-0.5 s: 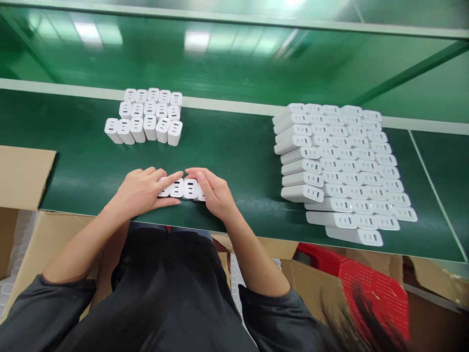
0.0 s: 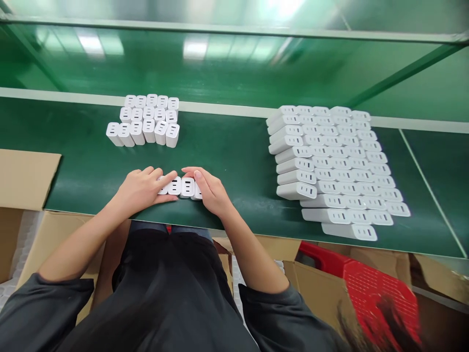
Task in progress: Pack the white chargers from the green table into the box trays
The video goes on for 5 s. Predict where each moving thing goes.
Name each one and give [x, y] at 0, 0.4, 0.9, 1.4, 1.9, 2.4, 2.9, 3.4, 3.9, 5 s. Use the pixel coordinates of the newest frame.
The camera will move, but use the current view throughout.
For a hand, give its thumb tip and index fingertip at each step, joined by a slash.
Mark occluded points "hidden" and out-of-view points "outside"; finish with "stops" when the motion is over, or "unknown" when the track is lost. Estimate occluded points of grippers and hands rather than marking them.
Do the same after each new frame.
bunch of four white chargers: [163, 186] [137, 185] [88, 265] outside [28, 321] [4, 340] stops
pair of white chargers: [193, 188] [193, 188] [193, 188] [193, 188] [193, 188] [193, 188] [191, 186] [150, 189] [149, 188] outside
left hand: [177, 196]/[173, 175] [133, 176]/[144, 169] [63, 242]/[106, 225] outside outside unknown
right hand: [196, 171]/[181, 171] [213, 170]/[200, 161] [109, 261]/[75, 251] [12, 299]/outside [38, 309]/[42, 324] [2, 297]/outside [188, 201]/[192, 168] [164, 199]/[151, 165] [162, 168]/[154, 159] [13, 316]/[15, 317]

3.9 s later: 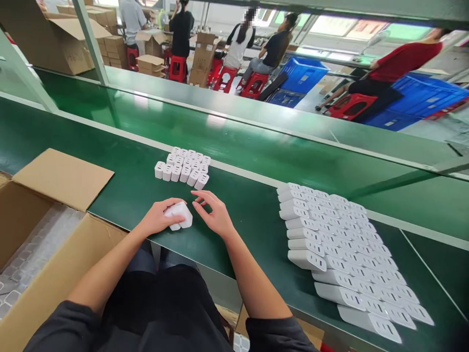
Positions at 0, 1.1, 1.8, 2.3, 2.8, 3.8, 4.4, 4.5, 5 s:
pair of white chargers: [180, 216] outside outside outside hidden hidden hidden hidden hidden
white charger: [159, 170] [159, 170] [159, 170] [159, 170] [159, 170] hidden hidden hidden [160, 198]
white charger: [167, 172] [167, 172] [167, 172] [167, 172] [167, 172] [169, 194] [169, 204] stops
pair of white chargers: [180, 173] [180, 173] [180, 173] [180, 173] [180, 173] [180, 196] [183, 203] stops
white charger: [202, 181] hidden hidden hidden [197, 181] [197, 208] [201, 215] [201, 215] [216, 203]
left hand: [187, 217]/[185, 204] outside outside unknown
right hand: [194, 203]/[189, 195] outside outside outside [186, 183]/[192, 169] [191, 208]/[183, 194] [201, 224]/[198, 190] [201, 222]/[198, 190] [215, 206]/[213, 193]

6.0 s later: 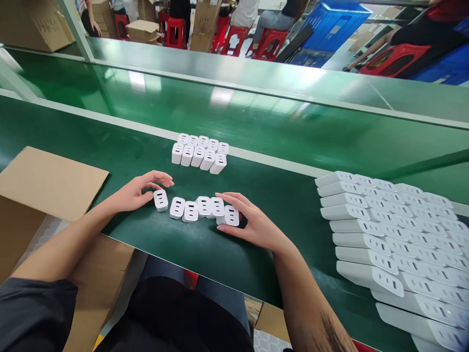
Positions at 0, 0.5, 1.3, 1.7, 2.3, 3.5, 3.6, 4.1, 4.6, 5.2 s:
white charger: [217, 206] [217, 210] [209, 219] stops
white charger: [230, 215] [231, 215] [224, 224] stops
pair of white chargers: [213, 162] [213, 162] [213, 162] [211, 159] [245, 201] [245, 227] [245, 226] [247, 228] [247, 227] [248, 231]
left hand: [158, 193]/[172, 181] [188, 227]/[194, 193] [166, 199]/[175, 178] [154, 172]/[160, 165] [156, 176]/[161, 168] [158, 175]/[161, 164] [158, 176]/[161, 164] [161, 176]/[163, 164] [162, 176]/[163, 163] [161, 178]/[165, 170]
right hand: [219, 224]/[214, 196] [210, 223]/[211, 193] [243, 198]/[232, 182] [217, 172]/[206, 158] [273, 215]/[235, 184] [242, 235]/[234, 219] [237, 235]/[232, 218] [244, 239]/[246, 210] [238, 235]/[240, 213] [235, 239]/[241, 218]

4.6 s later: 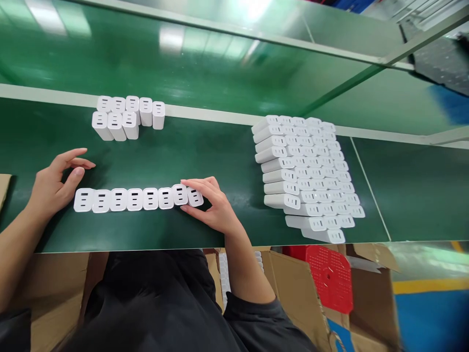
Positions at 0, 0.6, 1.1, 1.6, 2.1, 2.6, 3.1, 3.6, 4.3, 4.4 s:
white charger: [84, 199] [84, 199] [84, 199] [84, 199] [84, 199] [84, 199] [84, 199] [84, 199] [100, 201] [101, 202]
white charger: [101, 200] [101, 200] [101, 200] [101, 200] [101, 200] [101, 200] [101, 200] [102, 203] [237, 181] [237, 177]
pair of white chargers: [127, 199] [127, 199] [127, 199] [127, 199] [130, 200] [129, 196] [214, 163] [218, 164] stops
left hand: [84, 166]/[85, 148] [83, 169]/[91, 156] [80, 173]/[98, 165] [78, 176]/[99, 168] [77, 176]/[100, 167] [77, 176]/[101, 169] [80, 179]/[102, 170] [68, 177]/[95, 163] [96, 211]/[110, 179] [105, 221]/[113, 181]
right hand: [182, 204]/[180, 184] [180, 209]/[181, 188] [207, 183]/[198, 175] [194, 187]/[191, 176] [127, 213]/[116, 187] [119, 206]/[113, 185] [202, 166]/[208, 146] [78, 218]/[80, 196] [228, 185]/[246, 168] [224, 183]/[246, 163]

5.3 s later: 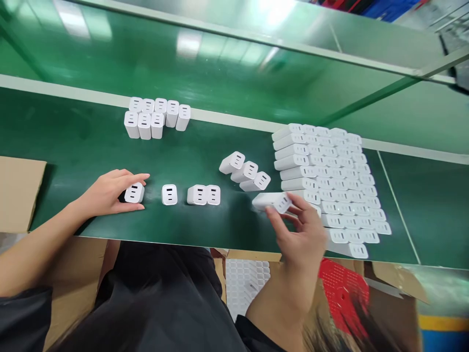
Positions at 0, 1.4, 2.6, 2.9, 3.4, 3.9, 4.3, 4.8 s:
white charger: [134, 193] [144, 191] [167, 193] [168, 194] [171, 199] [169, 197] [170, 197] [159, 224]
white charger: [169, 195] [173, 194] [183, 194] [183, 196] [187, 198] [184, 197] [185, 197] [166, 219]
white charger: [273, 202] [272, 189] [266, 192] stops
left hand: [142, 205]/[149, 177] [157, 200]/[156, 178] [176, 207]/[178, 183] [178, 208]/[178, 188] [183, 206]/[185, 187] [178, 207]/[179, 190] [188, 220]/[191, 184] [205, 214]/[201, 192]
right hand: [266, 205]/[285, 190] [267, 196]/[294, 176] [198, 206]/[197, 185] [198, 206]/[196, 186] [201, 207]/[202, 186] [198, 206]/[196, 185] [221, 201]/[214, 176] [213, 195]/[205, 175]

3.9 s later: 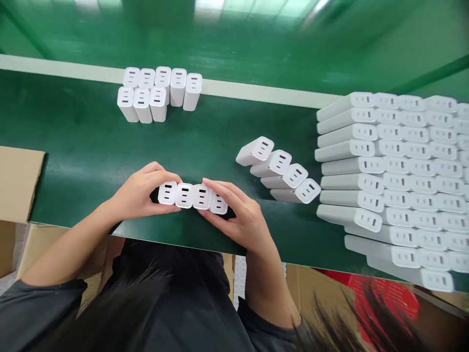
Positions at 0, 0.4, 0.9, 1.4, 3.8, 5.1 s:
white charger: [167, 194] [167, 195] [152, 227] [133, 267] hidden hidden
white charger: [184, 196] [184, 196] [158, 220] [124, 253] hidden hidden
pair of white chargers: [210, 199] [211, 200] [209, 200] [116, 214] hidden hidden
bunch of eight white chargers: [155, 92] [155, 92] [155, 92] [155, 92] [137, 102] [143, 195]
left hand: [179, 205]/[181, 185] [188, 223]/[194, 180] [211, 215]/[208, 188] [79, 198]/[137, 208] outside [136, 214]/[103, 171]
right hand: [203, 206]/[200, 181] [231, 204]/[225, 170] [221, 195]/[212, 169] [160, 280]/[149, 254] [130, 123]/[135, 75] [163, 205]/[154, 184]

